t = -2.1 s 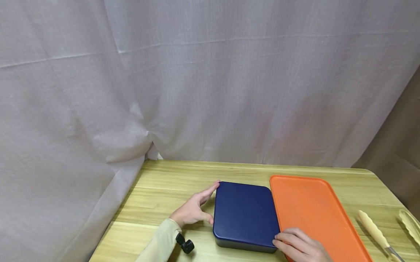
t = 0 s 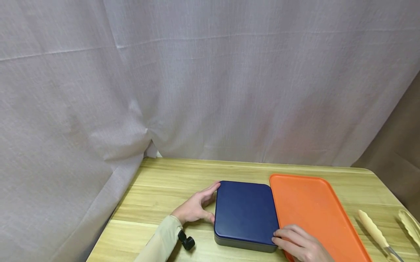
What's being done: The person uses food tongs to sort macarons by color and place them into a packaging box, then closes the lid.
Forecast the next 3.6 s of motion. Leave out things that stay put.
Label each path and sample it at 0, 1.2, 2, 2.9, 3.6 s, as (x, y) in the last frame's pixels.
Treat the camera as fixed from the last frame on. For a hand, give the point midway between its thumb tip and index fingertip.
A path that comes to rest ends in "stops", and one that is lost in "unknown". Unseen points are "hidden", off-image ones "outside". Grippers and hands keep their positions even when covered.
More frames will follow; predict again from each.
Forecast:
left hand: (225, 199) (227, 190) (236, 196) unknown
right hand: (277, 248) (272, 212) (261, 193) (262, 198) unknown

